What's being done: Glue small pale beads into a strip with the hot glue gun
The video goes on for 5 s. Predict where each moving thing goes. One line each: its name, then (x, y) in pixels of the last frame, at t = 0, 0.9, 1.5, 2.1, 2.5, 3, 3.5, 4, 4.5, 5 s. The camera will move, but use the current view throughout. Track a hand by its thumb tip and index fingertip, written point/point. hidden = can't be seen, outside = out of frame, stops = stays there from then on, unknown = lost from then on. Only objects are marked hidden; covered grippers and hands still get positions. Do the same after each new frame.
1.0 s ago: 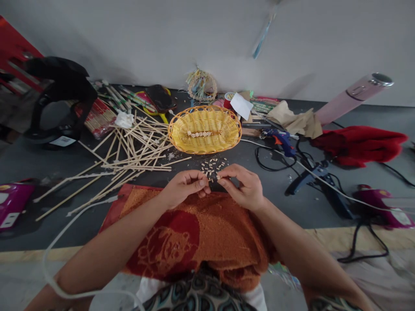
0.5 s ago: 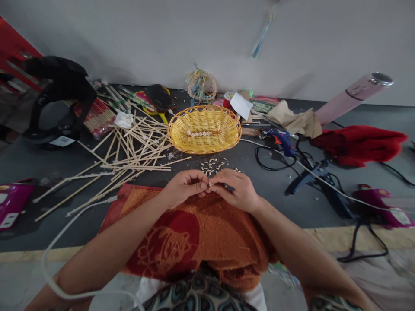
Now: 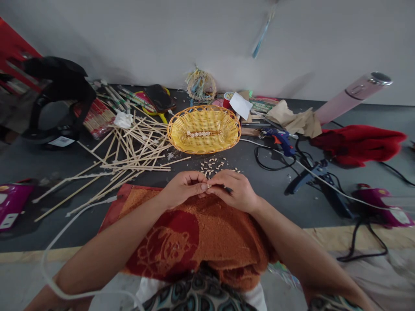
right hand: (210, 190)/(207, 185) (211, 190)/(206, 186) (210, 190)/(207, 186) (212, 188)/(207, 185) (211, 188)/(207, 185) (212, 190)/(206, 186) (210, 194)/(205, 191) (211, 188)/(206, 184) (223, 178)/(218, 171) (211, 194)/(205, 184)

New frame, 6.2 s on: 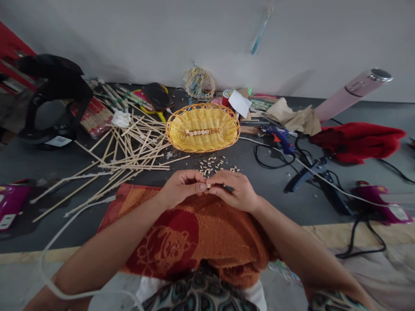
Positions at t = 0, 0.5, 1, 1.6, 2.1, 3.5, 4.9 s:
blue hot glue gun: (279, 137) (279, 137) (279, 137) (279, 137) (279, 137) (329, 110) (232, 159)
small strip of glued pale beads: (208, 186) (208, 188) (207, 188) (209, 184) (207, 185) (207, 182) (193, 168)
left hand: (208, 187)/(205, 187) (208, 188)/(208, 190) (208, 188)/(207, 191) (209, 186)/(210, 189) (209, 188)/(207, 190) (205, 183)/(206, 179) (190, 169)/(192, 164)
right hand: (211, 190)/(206, 184) (212, 191)/(205, 186) (210, 191)/(204, 187) (208, 192)/(209, 185) (209, 193)/(206, 185) (310, 131)/(317, 125) (234, 176)/(231, 173)

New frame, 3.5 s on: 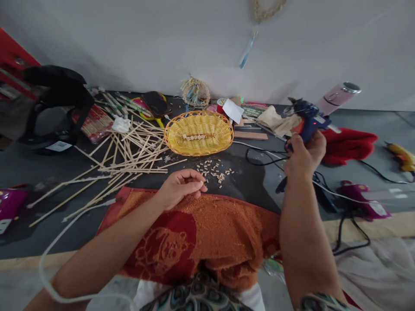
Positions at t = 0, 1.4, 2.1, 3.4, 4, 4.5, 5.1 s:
blue hot glue gun: (309, 117) (225, 160) (224, 160) (223, 160) (223, 160) (261, 137) (261, 138)
small strip of glued pale beads: (204, 183) (190, 170) (189, 169) (189, 168) (188, 168) (191, 171) (193, 174)
left hand: (201, 184)/(202, 180) (187, 171)/(189, 167) (187, 171)/(189, 167) (187, 169)/(188, 166) (187, 169)/(188, 166) (189, 170)/(191, 168) (192, 174)/(194, 172)
right hand: (295, 135)/(301, 130) (228, 176)/(225, 173) (227, 176)/(226, 174) (228, 176)/(225, 174) (227, 177)/(225, 174) (261, 148)/(257, 145) unknown

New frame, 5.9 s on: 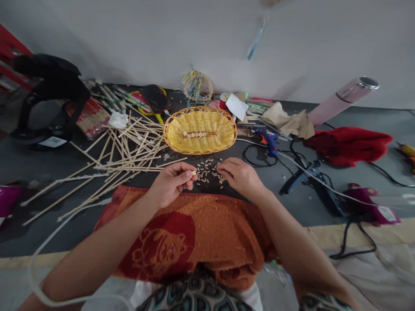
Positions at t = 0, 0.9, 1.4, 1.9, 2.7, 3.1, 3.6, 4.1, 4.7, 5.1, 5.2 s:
small strip of glued pale beads: (194, 173) (199, 177) (201, 180) (201, 182) (202, 184) (204, 185) (204, 187) (203, 189) (204, 185) (203, 182) (202, 181)
left hand: (193, 174)/(195, 171) (198, 178)/(199, 175) (201, 181)/(202, 178) (202, 182)/(201, 181) (203, 185)/(201, 188) (204, 185)/(203, 187) (204, 187)/(203, 190) (205, 189)/(202, 193) (205, 186)/(204, 189) (203, 183)/(201, 184) (202, 182)/(200, 183)
right hand: (222, 170)/(217, 171) (212, 181)/(207, 179) (210, 182)/(205, 180) (209, 184)/(205, 184) (206, 189)/(201, 183) (206, 189)/(203, 184) (207, 192)/(201, 184) (206, 192)/(202, 189) (207, 189)/(202, 184) (272, 142)/(275, 133) (271, 143)/(276, 137)

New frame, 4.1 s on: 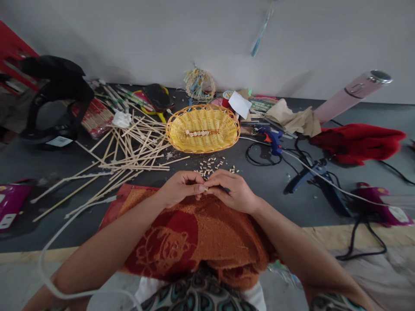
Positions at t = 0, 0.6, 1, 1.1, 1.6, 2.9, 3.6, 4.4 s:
blue hot glue gun: (272, 136) (272, 136) (272, 136) (275, 133) (306, 123) (225, 161) stops
small strip of glued pale beads: (206, 187) (207, 184) (206, 180) (204, 179) (201, 177) (188, 164) stops
left hand: (208, 188)/(205, 192) (208, 185)/(207, 187) (205, 181)/(204, 183) (204, 180)/(203, 182) (200, 178)/(199, 180) (186, 166)/(186, 169) stops
right hand: (208, 190)/(204, 188) (209, 188)/(205, 182) (276, 140)/(280, 131) (275, 141)/(280, 135) (298, 133)/(305, 129) (227, 177)/(225, 175) unknown

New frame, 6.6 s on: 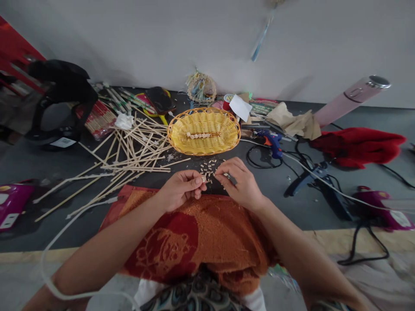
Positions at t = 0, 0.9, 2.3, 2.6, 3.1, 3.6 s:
small strip of glued pale beads: (203, 179) (205, 181) (205, 190) (206, 193) (206, 196) (207, 197)
small pale bead: (215, 175) (207, 181) hidden hidden hidden hidden
left hand: (203, 180)/(202, 183) (205, 181)/(202, 184) (205, 191)/(204, 192) (206, 194)/(204, 196) (206, 197)/(204, 198) (207, 197)/(205, 199)
right hand: (218, 175)/(216, 177) (213, 182)/(211, 182) (215, 193)/(211, 178) (223, 173)/(217, 169) (229, 173)/(228, 174) (220, 184)/(217, 187)

